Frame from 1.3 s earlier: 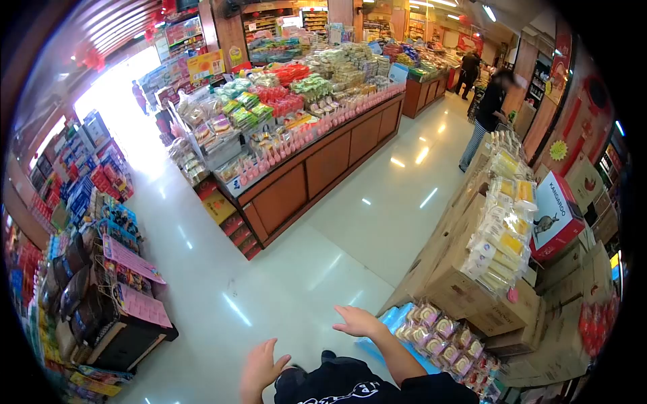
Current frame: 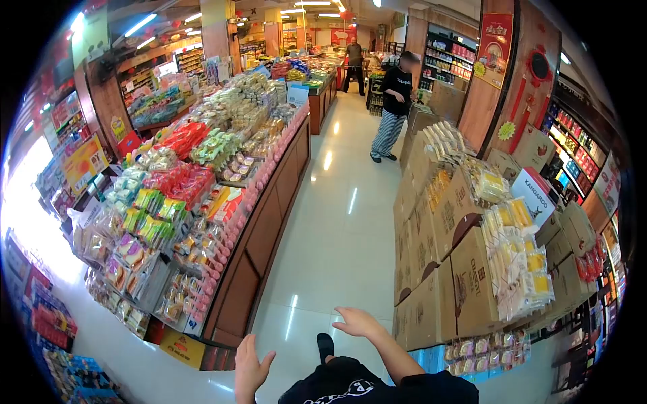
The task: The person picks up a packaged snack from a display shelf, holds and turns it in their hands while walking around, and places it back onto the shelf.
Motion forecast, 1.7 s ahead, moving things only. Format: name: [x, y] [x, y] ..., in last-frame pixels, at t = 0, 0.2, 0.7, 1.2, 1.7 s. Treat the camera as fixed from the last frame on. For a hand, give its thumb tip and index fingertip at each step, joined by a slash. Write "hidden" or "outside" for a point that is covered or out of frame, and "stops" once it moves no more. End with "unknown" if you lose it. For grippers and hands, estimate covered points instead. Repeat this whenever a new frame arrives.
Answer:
left hand: [274, 355]/[253, 336] [270, 321]/[249, 303] [275, 261]/[257, 246] [239, 221]/[226, 208] [207, 214]/[196, 204]
right hand: [334, 324]/[337, 309] [328, 288]/[330, 276] [334, 249]/[336, 240] unknown

